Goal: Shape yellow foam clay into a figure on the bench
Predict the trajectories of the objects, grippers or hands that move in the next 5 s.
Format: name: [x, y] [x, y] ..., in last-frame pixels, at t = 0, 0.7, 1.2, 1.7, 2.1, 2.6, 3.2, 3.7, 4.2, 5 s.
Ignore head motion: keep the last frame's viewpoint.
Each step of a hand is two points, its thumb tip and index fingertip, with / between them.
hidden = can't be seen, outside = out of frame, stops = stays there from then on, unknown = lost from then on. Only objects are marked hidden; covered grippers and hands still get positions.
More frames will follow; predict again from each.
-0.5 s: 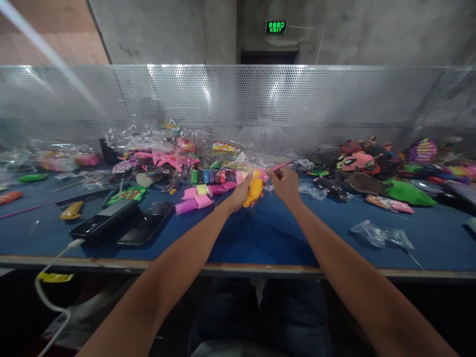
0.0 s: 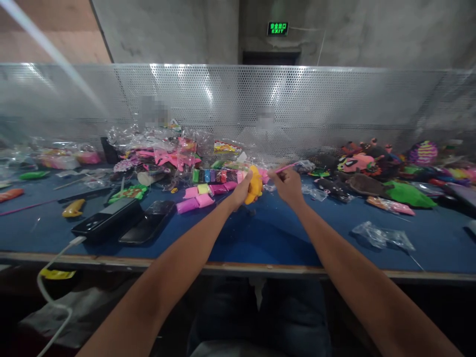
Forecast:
left hand: [250, 166]/[265, 183] [253, 168]/[266, 183] [253, 168]/[266, 186] [254, 167]/[267, 186] [266, 176]/[266, 181] [271, 189]/[263, 181] [273, 190]/[265, 184] [274, 188]/[261, 185] [271, 189]/[263, 184] [269, 191]/[262, 183]
right hand: [266, 169]/[270, 178] [268, 167]/[272, 176] [262, 172]/[268, 180] [267, 168]/[272, 176] [275, 163]/[279, 174] [265, 170]/[271, 177] [262, 171]/[267, 179] [262, 172]/[267, 178] [265, 169]/[269, 176] [263, 166]/[270, 175]

